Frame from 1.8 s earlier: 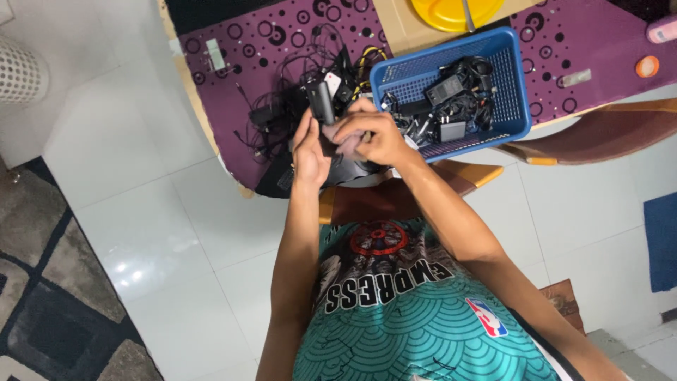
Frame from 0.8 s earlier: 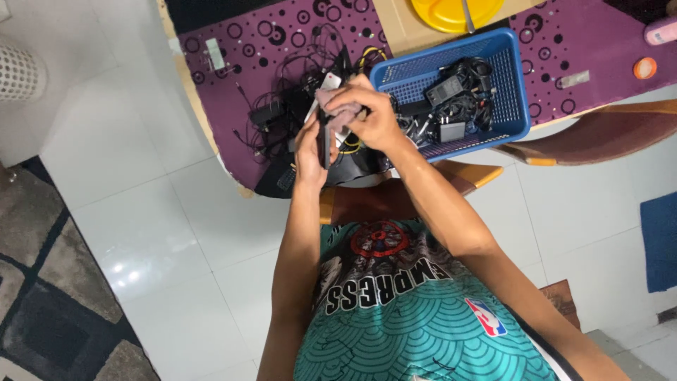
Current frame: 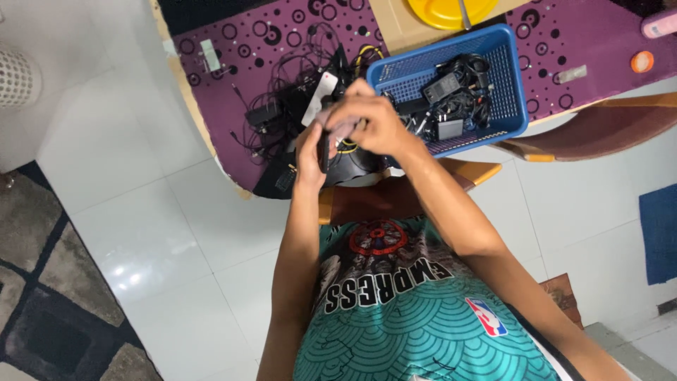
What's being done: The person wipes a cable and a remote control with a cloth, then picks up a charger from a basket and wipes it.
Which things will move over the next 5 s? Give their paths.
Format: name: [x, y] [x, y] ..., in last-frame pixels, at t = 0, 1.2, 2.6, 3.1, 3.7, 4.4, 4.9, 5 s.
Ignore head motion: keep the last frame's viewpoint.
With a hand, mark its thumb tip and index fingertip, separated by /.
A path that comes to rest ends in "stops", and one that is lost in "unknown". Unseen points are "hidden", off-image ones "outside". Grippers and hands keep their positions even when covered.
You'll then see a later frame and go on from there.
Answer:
black remote control: [324, 138] [322, 137] [327, 138] [328, 139] [332, 145] stops
small mauve cloth: [338, 122] [354, 117] [347, 135] [357, 130] [347, 133] [339, 138] [357, 123] [342, 131]
left hand: [316, 120]/[332, 119] [304, 129]/[329, 111] [310, 125]/[326, 99] [310, 126]/[326, 99] [318, 131]/[333, 106] [317, 135]/[330, 112] [314, 132]/[329, 104] [316, 132]/[331, 106]
right hand: [339, 130]/[332, 122] [350, 124]/[345, 121] [344, 149]/[338, 133] [357, 138]/[351, 128] [342, 146]/[340, 133] [338, 152]/[332, 138] [354, 132]/[350, 126] [346, 141]/[335, 131]

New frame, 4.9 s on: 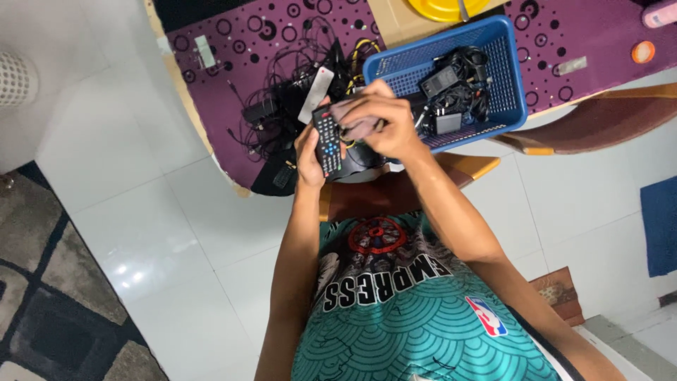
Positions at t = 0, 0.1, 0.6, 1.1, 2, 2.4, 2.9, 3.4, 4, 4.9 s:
black remote control: [328, 141] [330, 145] [313, 135] [319, 140] [328, 141] [326, 136] [332, 142] [323, 136] [333, 142] [322, 134]
small mauve cloth: [354, 120] [339, 129] [359, 110] [348, 121] [336, 127] [355, 124] [338, 134] [360, 124] [334, 137] [339, 140]
left hand: [311, 129]/[326, 100] [313, 130]/[328, 102] [290, 124]/[310, 96] [297, 127]/[317, 101] [309, 124]/[328, 104] [307, 125]/[325, 100] [314, 132]/[329, 110] [303, 128]/[323, 111] [315, 129]/[330, 111] [305, 128]/[317, 101]
right hand: [351, 129]/[347, 123] [343, 138]/[332, 129] [361, 121]/[351, 110] [350, 125]/[340, 117] [337, 136]/[328, 124] [353, 132]/[345, 123] [344, 144]/[332, 131] [364, 132]/[355, 123] [337, 145]/[326, 134] [343, 146]/[328, 136]

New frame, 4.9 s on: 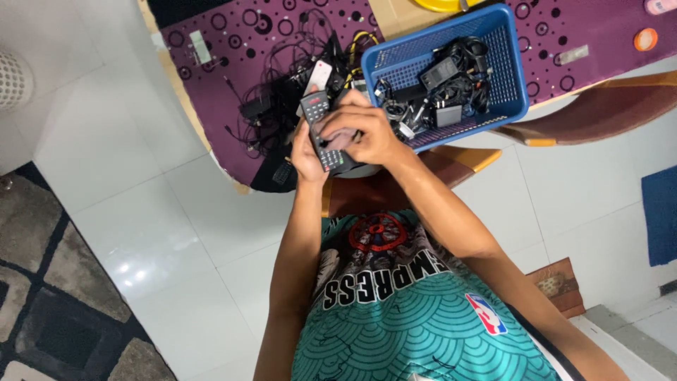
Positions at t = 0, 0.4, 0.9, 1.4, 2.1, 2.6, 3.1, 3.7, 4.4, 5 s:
black remote control: [322, 130] [311, 131] [306, 126] [307, 123] [316, 125] [315, 122] [315, 117] [307, 119] [314, 123] [322, 127]
small mauve cloth: [338, 137] [345, 134] [327, 154] [330, 152] [337, 138] [334, 146] [333, 159] [332, 162] [340, 141] [341, 127]
left hand: [304, 124]/[316, 96] [289, 124]/[309, 104] [286, 124]/[306, 104] [288, 122]/[305, 99] [298, 120]/[309, 91] [301, 120]/[312, 94] [313, 119]/[309, 81] [288, 115]/[299, 82] [289, 112]/[298, 83] [308, 108]/[312, 87]
right hand: [343, 143]/[327, 132] [348, 140]/[335, 130] [340, 159]/[320, 151] [339, 154]/[323, 146] [347, 139]/[329, 132] [346, 146]/[326, 140] [344, 159]/[324, 154] [335, 166]/[320, 162] [346, 140]/[327, 138] [356, 127]/[337, 122]

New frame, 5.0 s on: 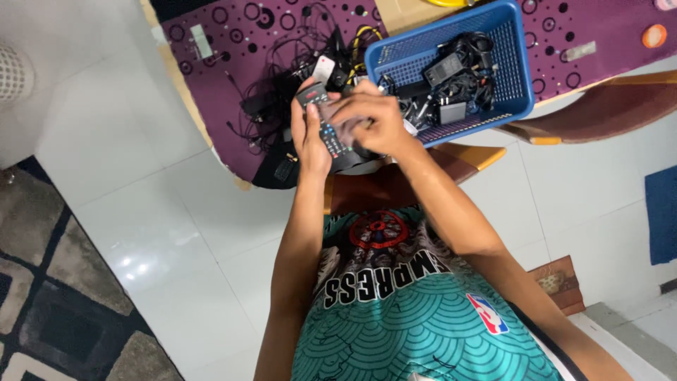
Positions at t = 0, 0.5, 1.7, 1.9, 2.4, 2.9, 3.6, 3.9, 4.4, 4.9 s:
black remote control: [324, 123] [324, 114] [335, 115] [340, 99] [336, 102] stops
small mauve cloth: [343, 123] [360, 118] [356, 108] [343, 130] [355, 126] [354, 119] [351, 130] [351, 130] [366, 119] [356, 119]
left hand: [310, 104]/[313, 82] [312, 104]/[299, 86] [341, 141]/[336, 90] [336, 144]/[332, 88] [335, 143]/[328, 88] stops
right hand: [358, 124]/[338, 119] [369, 117]/[352, 107] [357, 105]/[348, 100] [342, 136]/[338, 131] [347, 121]/[344, 117] [363, 116]/[349, 111] [344, 129]/[340, 122] [347, 130]/[342, 125] [371, 113]/[360, 106] [355, 116]/[348, 107]

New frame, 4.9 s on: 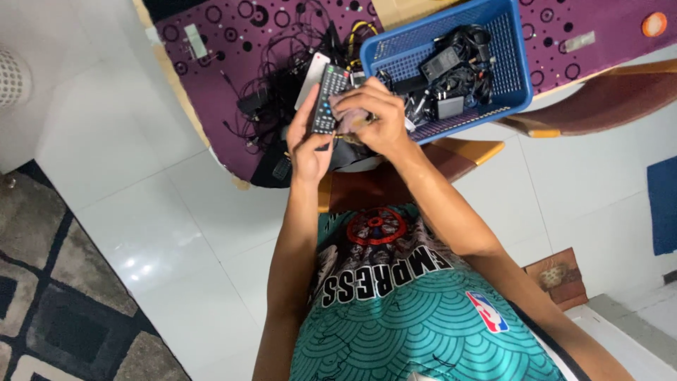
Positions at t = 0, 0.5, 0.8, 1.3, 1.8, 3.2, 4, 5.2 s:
black remote control: [328, 101] [320, 99] [321, 98] [324, 100] [329, 101] [318, 101] [326, 111] [326, 116]
small mauve cloth: [350, 119] [343, 128] [345, 120] [339, 123] [345, 121] [328, 155] [345, 131] [341, 118]
left hand: [326, 141]/[318, 88] [319, 140]/[310, 83] [321, 141]/[312, 85] [322, 141]/[316, 85] [326, 142]/[319, 88] [294, 113]/[303, 79] [321, 120]/[313, 85] [322, 125]/[315, 93]
right hand: [350, 115]/[342, 106] [351, 123]/[337, 106] [346, 118]/[336, 101] [339, 122]/[327, 112] [347, 111]/[333, 107] [326, 157]/[316, 154] [341, 124]/[332, 104] [352, 110]/[336, 87]

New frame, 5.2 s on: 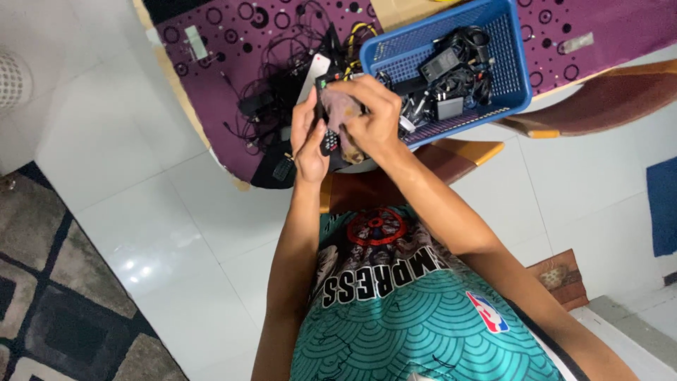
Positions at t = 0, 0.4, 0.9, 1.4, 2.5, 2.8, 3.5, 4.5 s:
black remote control: [326, 114] [333, 129] [335, 128] [332, 131] [326, 119] [324, 126] [319, 141] [326, 141]
small mauve cloth: [342, 116] [345, 110] [347, 108] [341, 111] [348, 129] [352, 121] [351, 136] [363, 130]
left hand: [322, 123]/[315, 91] [327, 130]/[322, 100] [328, 131]/[324, 107] [324, 128]/[317, 104] [327, 128]/[322, 97] [333, 126]/[327, 100] [332, 134]/[330, 118] [343, 136]/[336, 118]
right hand: [352, 108]/[336, 85] [354, 94]/[341, 71] [359, 92]/[344, 71] [351, 104]/[339, 84] [351, 127]/[346, 108] [355, 118]/[349, 97] [364, 130]/[339, 119] [365, 129]/[353, 114]

